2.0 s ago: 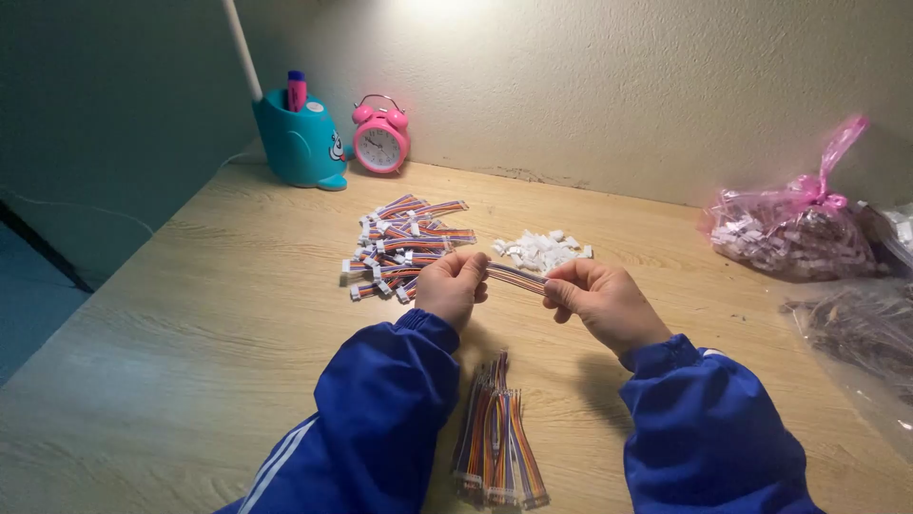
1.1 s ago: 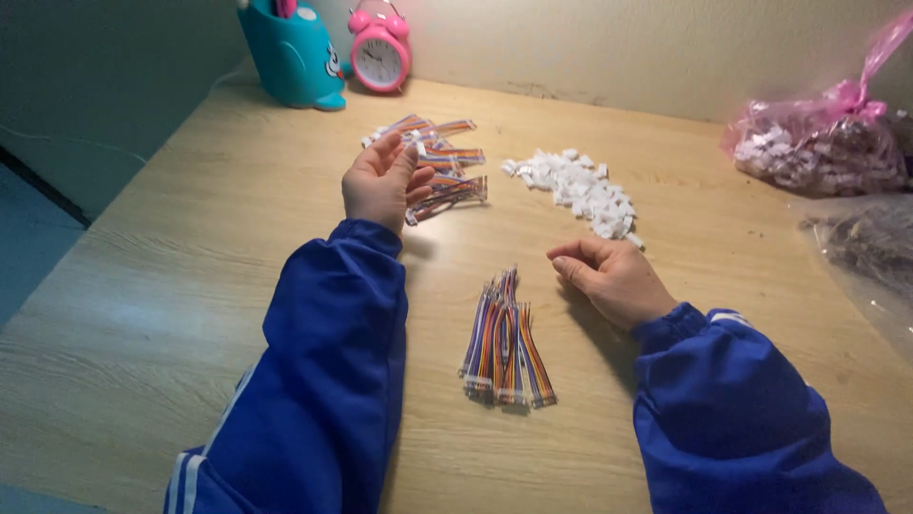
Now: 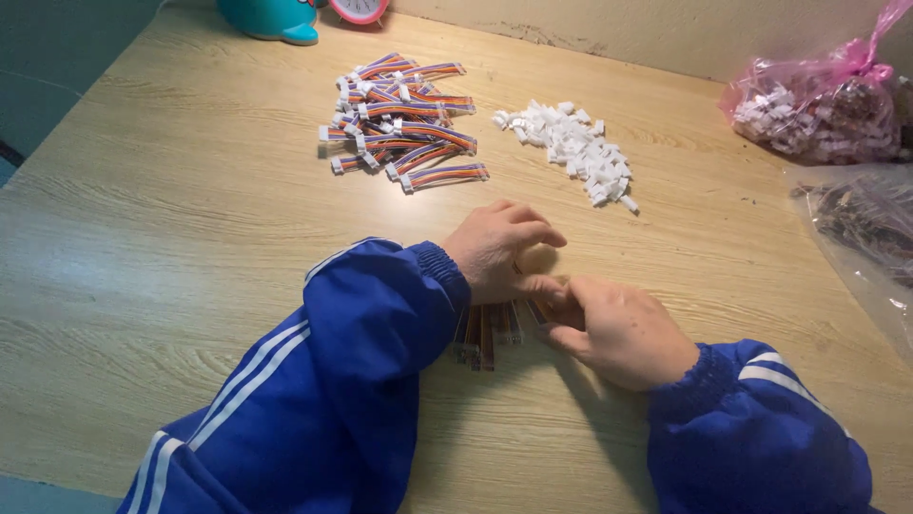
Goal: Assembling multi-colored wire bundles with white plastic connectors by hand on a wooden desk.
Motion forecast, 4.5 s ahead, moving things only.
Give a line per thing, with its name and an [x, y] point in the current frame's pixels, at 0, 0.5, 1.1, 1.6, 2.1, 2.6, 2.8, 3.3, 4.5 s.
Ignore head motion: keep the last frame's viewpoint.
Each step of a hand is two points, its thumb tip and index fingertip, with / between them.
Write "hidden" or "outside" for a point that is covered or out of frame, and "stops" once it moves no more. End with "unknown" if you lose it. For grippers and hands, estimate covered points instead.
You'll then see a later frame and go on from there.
multicolored ribbon cable: [539, 306] [571, 265] [564, 247] [569, 201] [549, 210] [545, 218] [544, 218] [550, 207] [553, 235]
left hand: [564, 295]/[558, 240] [534, 288]/[550, 229] [534, 275]/[553, 226] [580, 233]/[591, 165] [565, 200]/[567, 192] [558, 210]/[558, 206] [551, 211]/[555, 209] [547, 201]/[553, 202] [554, 229]/[539, 229]
right hand: [551, 334]/[569, 315] [602, 290]/[606, 278] [597, 249]/[591, 242] [603, 200]/[595, 193] [589, 167]/[576, 197] [577, 183]/[573, 208] [576, 184]/[569, 210] [561, 202]/[568, 216] [560, 233]/[566, 239]

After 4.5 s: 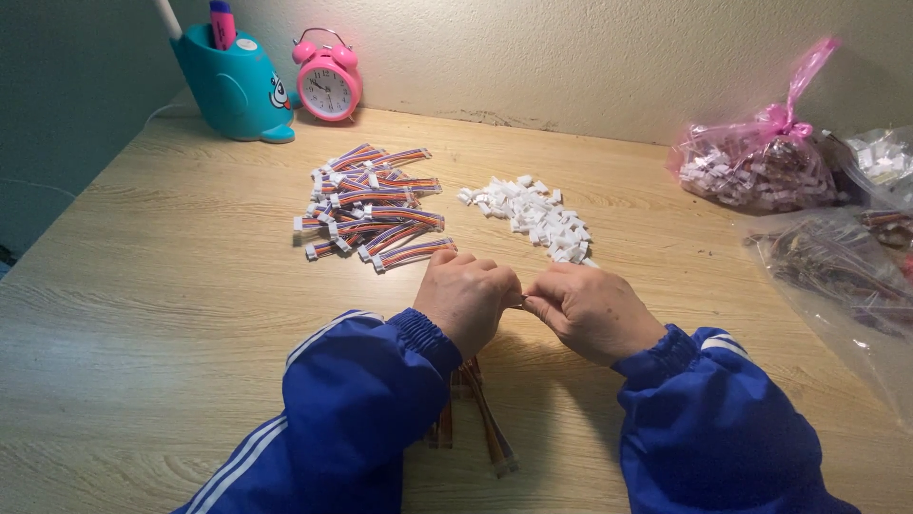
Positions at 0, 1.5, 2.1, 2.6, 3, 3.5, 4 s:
multicolored ribbon cable: [519, 301] [532, 311] [519, 309] [523, 303] [523, 305] [520, 306] [518, 323]
left hand: [520, 294]/[505, 296] [503, 299]/[504, 304] [508, 300]/[508, 302] [511, 281]/[504, 307] [510, 298]/[508, 302] [508, 298]/[509, 299] [514, 309]/[509, 314]
right hand: [524, 299]/[531, 304] [548, 310]/[549, 321] [526, 304]/[530, 312] [536, 304]/[537, 310] [534, 303]/[535, 310] [528, 312]/[533, 322] [518, 310]/[521, 318]

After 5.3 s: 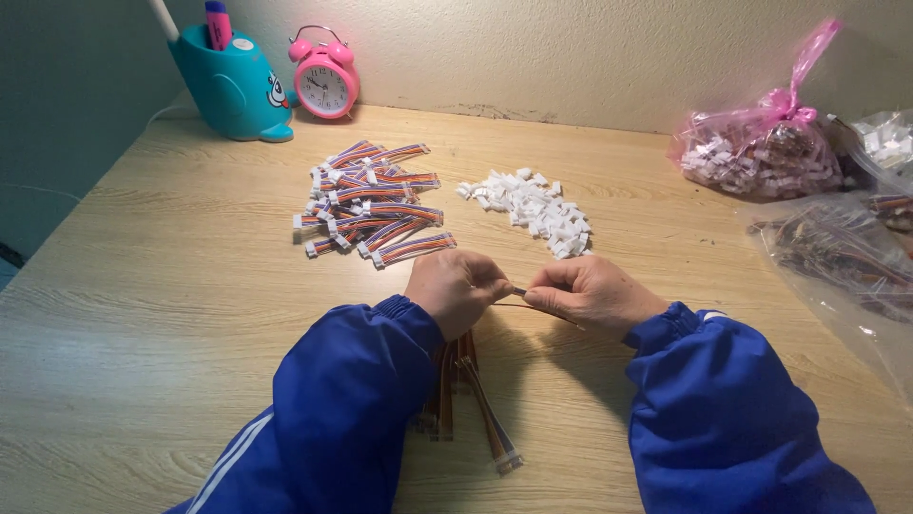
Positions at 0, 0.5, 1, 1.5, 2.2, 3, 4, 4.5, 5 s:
multicolored ribbon cable: [521, 294] [517, 301] [556, 267] [603, 243] [604, 252] [554, 247] [511, 241] stops
small white plastic connector: hidden hidden hidden hidden hidden [526, 242] [491, 234] stops
left hand: [505, 285]/[507, 287] [510, 289]/[509, 290] [527, 261]/[518, 241] [559, 267]/[556, 246] [561, 248]/[559, 241] [522, 243]/[530, 225] [488, 232]/[493, 208] [487, 236]/[493, 212] [488, 237]/[493, 215]
right hand: [528, 297]/[529, 304] [516, 297]/[516, 303] [559, 269]/[559, 274] [596, 232]/[596, 237] [593, 234]/[593, 241] [554, 239]/[558, 250] [511, 246]/[515, 249] stops

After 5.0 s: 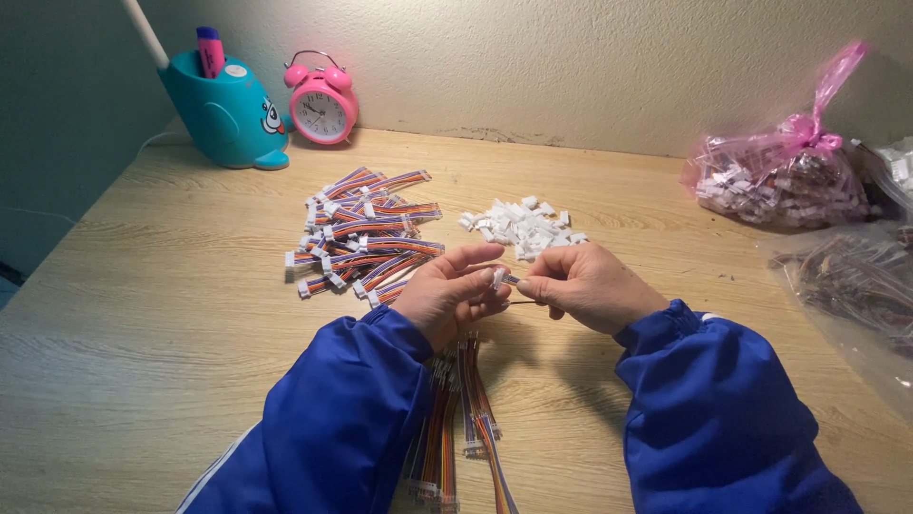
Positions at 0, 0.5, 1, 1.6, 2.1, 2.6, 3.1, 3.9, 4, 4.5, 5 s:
left hand: [493, 274]/[498, 250] [492, 275]/[497, 251] [494, 276]/[497, 252] [498, 278]/[499, 256] [499, 280]/[498, 260] [498, 280]/[498, 261] [501, 280]/[502, 262] [505, 284]/[507, 270] [507, 290]/[507, 272] [505, 284]/[497, 261] [497, 278]/[505, 261]

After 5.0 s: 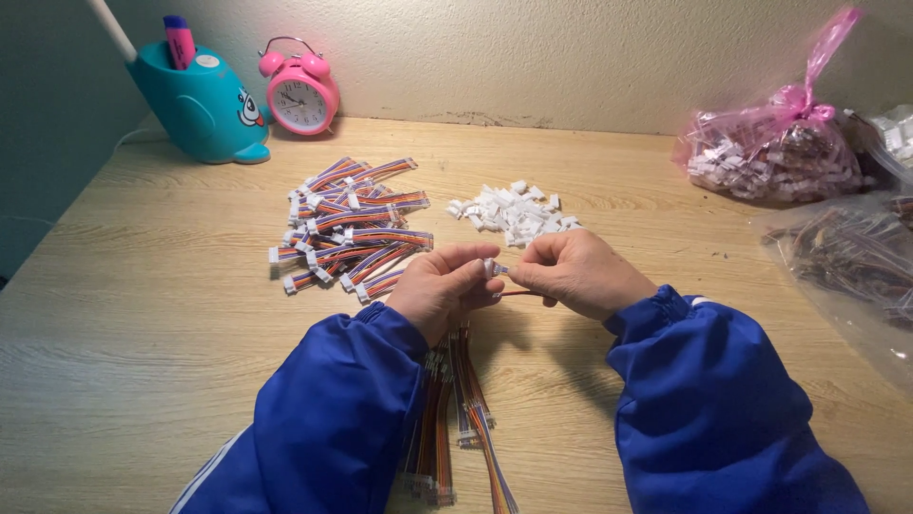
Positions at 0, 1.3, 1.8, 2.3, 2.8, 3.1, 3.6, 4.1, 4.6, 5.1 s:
multicolored ribbon cable: [509, 277] [513, 277] [513, 279] [513, 279] [514, 279] [514, 279] [462, 233] [447, 226] [451, 231] [452, 232]
small white plastic connector: [491, 267] [495, 270] [497, 272] [499, 272] [498, 271] [497, 270] [440, 232] [430, 226] [435, 228] [437, 229]
left hand: [487, 266]/[495, 247] [489, 269]/[498, 251] [493, 273]/[500, 252] [491, 272]/[496, 258] [492, 270]/[495, 257] [489, 270]/[493, 257] [434, 230]/[439, 218] [422, 223]/[429, 210] [428, 226]/[435, 214] [430, 225]/[437, 214]
right hand: [512, 278]/[519, 282] [511, 280]/[523, 285] [511, 280]/[521, 284] [513, 281]/[523, 287] [514, 280]/[524, 286] [516, 278]/[525, 285] [467, 232]/[478, 237] [446, 226]/[456, 230] stops

